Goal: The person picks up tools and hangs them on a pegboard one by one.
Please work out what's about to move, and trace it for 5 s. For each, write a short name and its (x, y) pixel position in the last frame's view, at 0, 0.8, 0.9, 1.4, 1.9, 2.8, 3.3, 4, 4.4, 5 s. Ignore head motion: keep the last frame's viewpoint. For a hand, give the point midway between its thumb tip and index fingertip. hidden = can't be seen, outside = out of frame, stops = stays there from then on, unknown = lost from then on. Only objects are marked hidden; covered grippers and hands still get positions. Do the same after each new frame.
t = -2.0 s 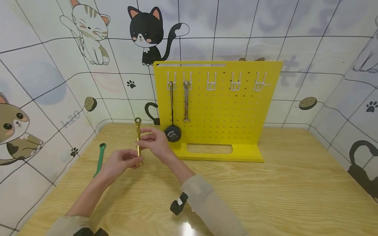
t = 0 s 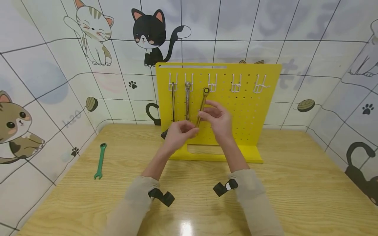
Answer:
gold wrench: (201, 108) (212, 105) (212, 104) stops
left hand: (200, 130) (213, 124) (213, 124) (212, 122) (212, 120) (211, 122) (207, 125) (202, 137) (193, 141) (175, 146)
right hand: (204, 106) (214, 102) (214, 102) (213, 101) (212, 101) (214, 107) (219, 108) (212, 117) (206, 122) (192, 127)

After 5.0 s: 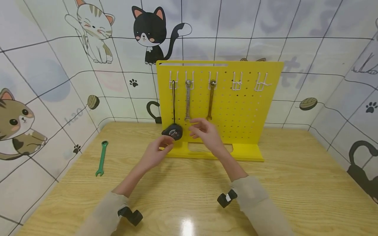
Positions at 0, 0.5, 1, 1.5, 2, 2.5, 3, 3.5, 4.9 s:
green wrench: (102, 159) (102, 159) (102, 159) (102, 159) (102, 159) (102, 158) (106, 158) (117, 159) (134, 150)
left hand: (176, 144) (154, 146) (130, 149) (112, 154) (103, 161) (102, 167) (106, 168) (119, 171) (140, 170)
right hand: (192, 125) (179, 132) (168, 136) (163, 138) (158, 140) (154, 142) (147, 145) (133, 154) (135, 147)

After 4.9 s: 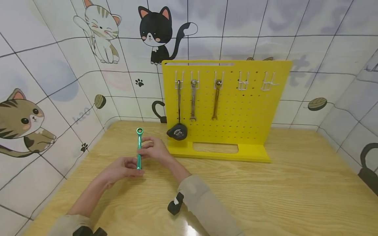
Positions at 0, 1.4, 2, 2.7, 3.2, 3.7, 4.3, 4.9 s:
green wrench: (139, 149) (175, 129) (200, 123) (226, 115) (239, 109) (241, 107) (240, 105) (238, 104)
left hand: (145, 170) (180, 152) (202, 146) (224, 138) (238, 133) (241, 131) (242, 128) (239, 125)
right hand: (140, 146) (177, 126) (203, 119) (228, 113) (241, 107) (243, 104) stops

